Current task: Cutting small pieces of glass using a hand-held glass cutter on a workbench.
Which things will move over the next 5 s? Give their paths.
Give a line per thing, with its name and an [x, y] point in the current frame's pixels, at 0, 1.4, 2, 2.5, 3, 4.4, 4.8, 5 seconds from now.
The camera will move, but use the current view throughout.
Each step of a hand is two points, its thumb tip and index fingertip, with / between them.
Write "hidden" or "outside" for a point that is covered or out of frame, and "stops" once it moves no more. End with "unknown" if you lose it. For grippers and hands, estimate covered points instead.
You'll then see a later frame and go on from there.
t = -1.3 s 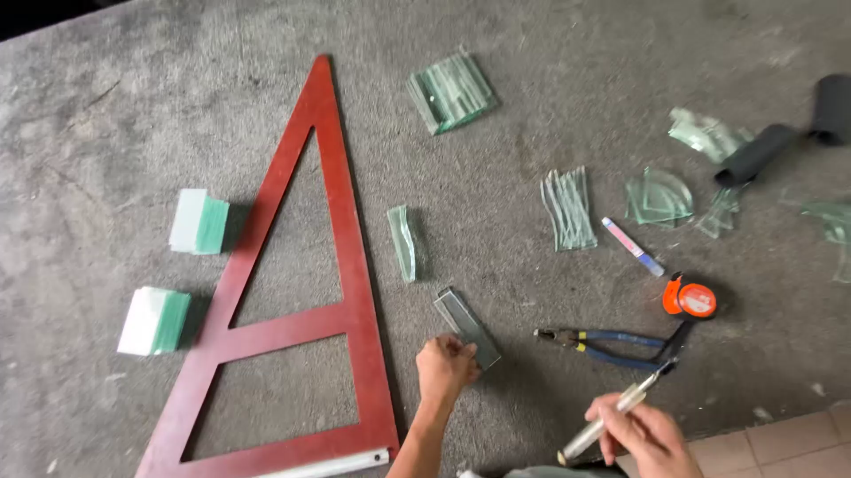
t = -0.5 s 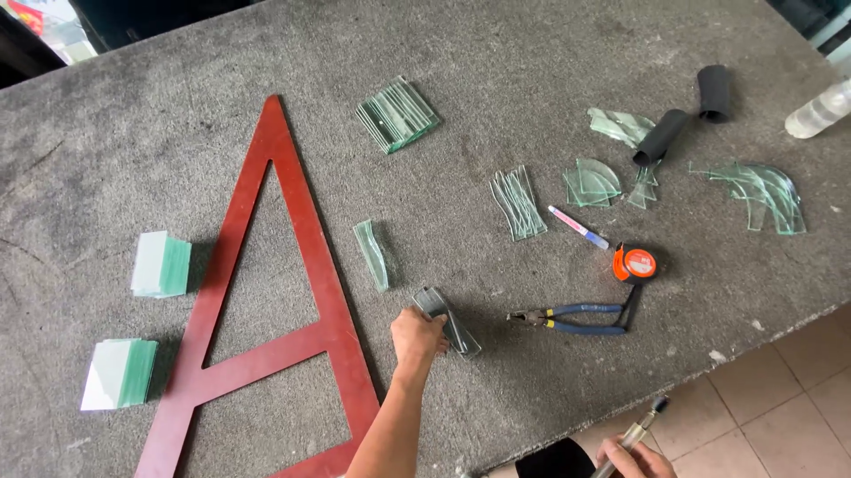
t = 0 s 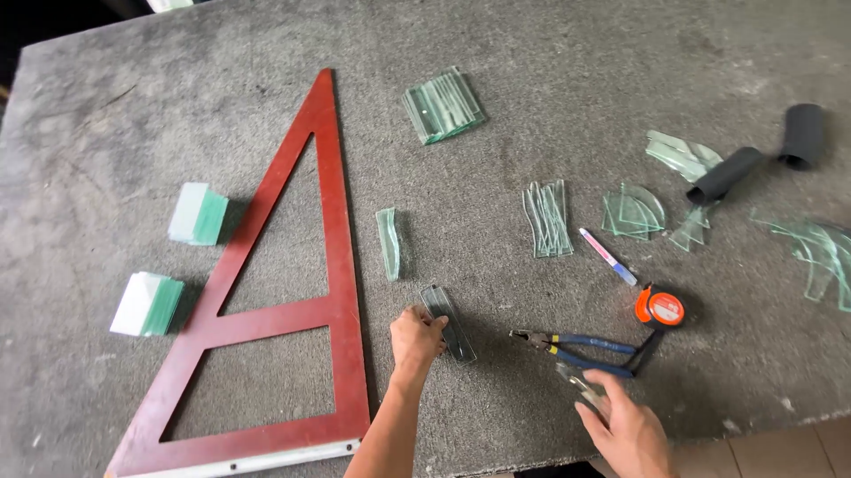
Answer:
glass cutter with clear handle and brass end: [588, 392] hidden hidden outside outside hidden hidden outside
small clear glass strip: [449, 324] hidden hidden hidden hidden [428, 441] stops

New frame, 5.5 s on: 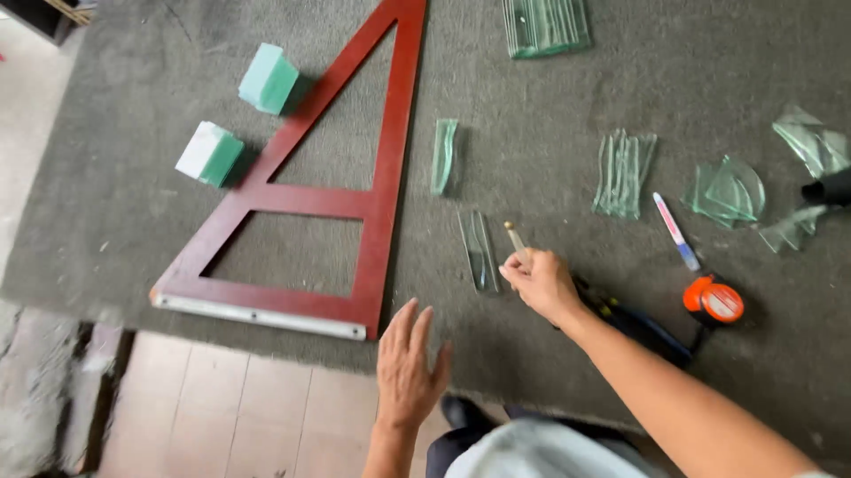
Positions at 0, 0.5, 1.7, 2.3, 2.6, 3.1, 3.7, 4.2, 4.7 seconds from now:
glass cutter with clear handle and brass end: [520, 248] [514, 252] [507, 248] [508, 247] [510, 248] [509, 246] [538, 240] [512, 242] [505, 242]
left hand: [446, 343]/[427, 308] [471, 297]/[464, 242] [476, 299]/[472, 250] [476, 297]/[470, 248] [477, 300]/[471, 248] [477, 300]/[470, 250] [478, 300]/[472, 248] [477, 296]/[471, 245] [477, 295]/[469, 241]
right hand: [508, 272]/[508, 276] [494, 272]/[497, 272] [491, 263]/[489, 269] [491, 262]/[489, 268] [492, 263]/[491, 270] [490, 262]/[490, 269] [510, 237]/[518, 230] [486, 233]/[487, 225] [481, 229]/[489, 230]

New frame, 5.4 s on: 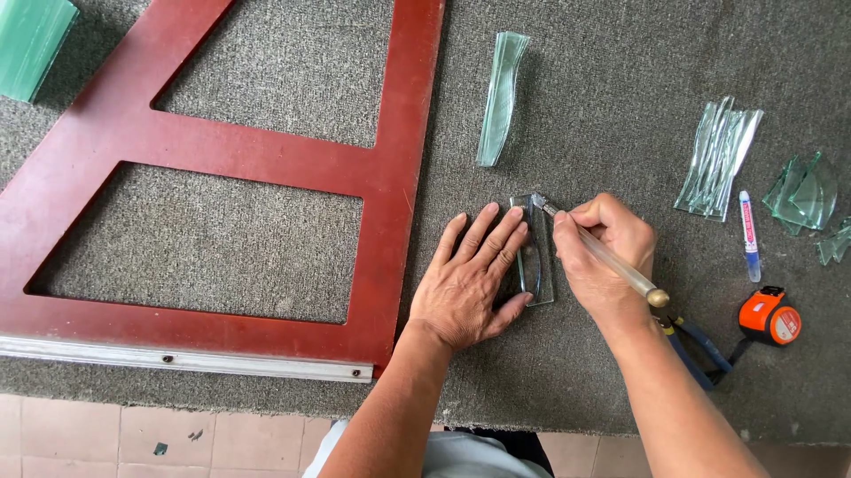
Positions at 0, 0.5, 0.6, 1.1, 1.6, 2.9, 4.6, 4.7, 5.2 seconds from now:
glass cutter with clear handle and brass end: [601, 251] [588, 258] [585, 257] [587, 280] [600, 298] [586, 360] hidden [622, 314] [644, 307]
small clear glass strip: [532, 250] [532, 250] [532, 250] [532, 250] [532, 250] [532, 250] [521, 229] [541, 240] [598, 270]
left hand: [527, 301]/[522, 222] [523, 302]/[519, 221] [521, 302]/[517, 221] [520, 303]/[517, 222] [519, 302]/[517, 224] [520, 302]/[516, 226] [510, 227]/[483, 222] [549, 247]/[542, 250] [611, 274]/[595, 280]
right hand: [565, 218]/[569, 225] [557, 221]/[563, 237] [558, 223]/[562, 239] [553, 244]/[560, 263] [558, 261]/[571, 283] [562, 316]/[566, 344] [584, 213]/[573, 200] [634, 270]/[623, 257] [685, 298]/[649, 301]

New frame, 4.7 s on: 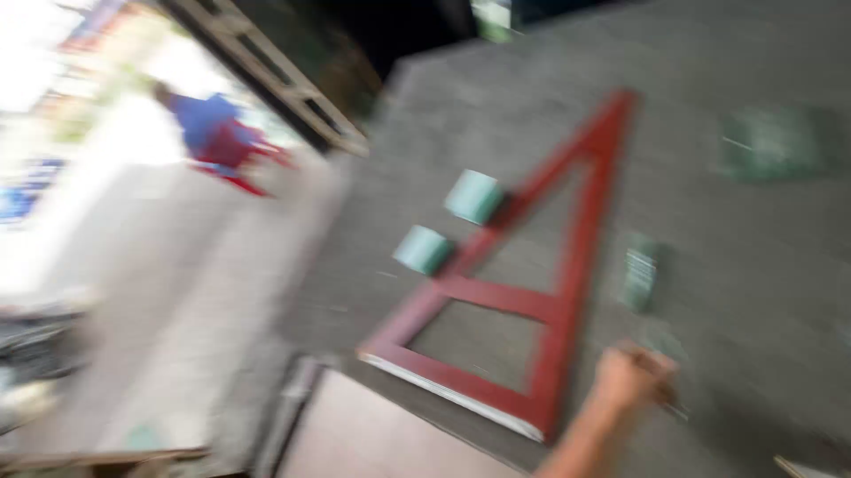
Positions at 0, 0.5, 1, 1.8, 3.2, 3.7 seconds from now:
glass cutter with clear handle and brass end: [802, 469] [751, 418] [752, 428] [758, 416] [740, 395] [822, 397]
small clear glass strip: [664, 365] [651, 355] [652, 346] [656, 356] [662, 383] [610, 349]
left hand: [666, 369]/[661, 372] [650, 353]/[643, 359] [652, 347]/[649, 360] [663, 373]/[657, 380] [663, 397]/[659, 402] [614, 375]/[617, 377]
right hand: [800, 413]/[777, 395] [810, 418]/[755, 412] [814, 416]/[754, 412] [811, 405]/[760, 408] [783, 392]/[740, 390] outside/[843, 388]

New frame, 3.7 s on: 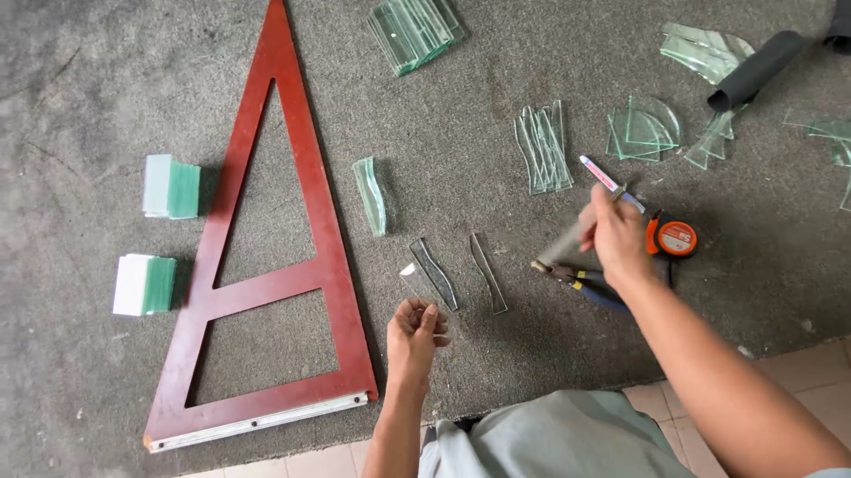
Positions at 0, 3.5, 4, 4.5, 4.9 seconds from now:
glass cutter with clear handle and brass end: [574, 235] hidden outside outside outside
small clear glass strip: hidden [440, 265] [456, 233] stops
left hand: [432, 308]/[436, 308] [443, 273]/[434, 276] [463, 338]/[458, 344] unknown

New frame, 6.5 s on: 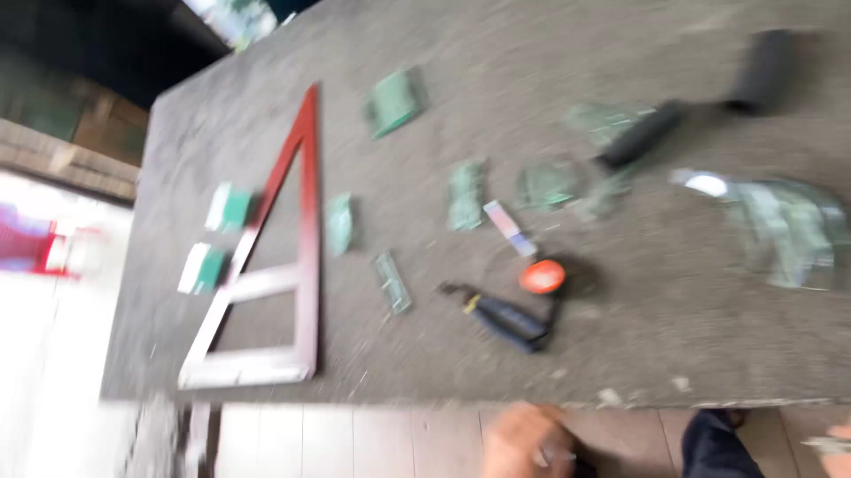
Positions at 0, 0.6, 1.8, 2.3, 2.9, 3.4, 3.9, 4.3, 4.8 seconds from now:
glass cutter with clear handle and brass end: [742, 353] [408, 354] [373, 330] [372, 331] [348, 301] [340, 287] [331, 296] stops
left hand: [568, 439]/[564, 434] [326, 377]/[308, 350] [346, 341]/[339, 307] [347, 341]/[339, 307] [346, 338]/[338, 304] stops

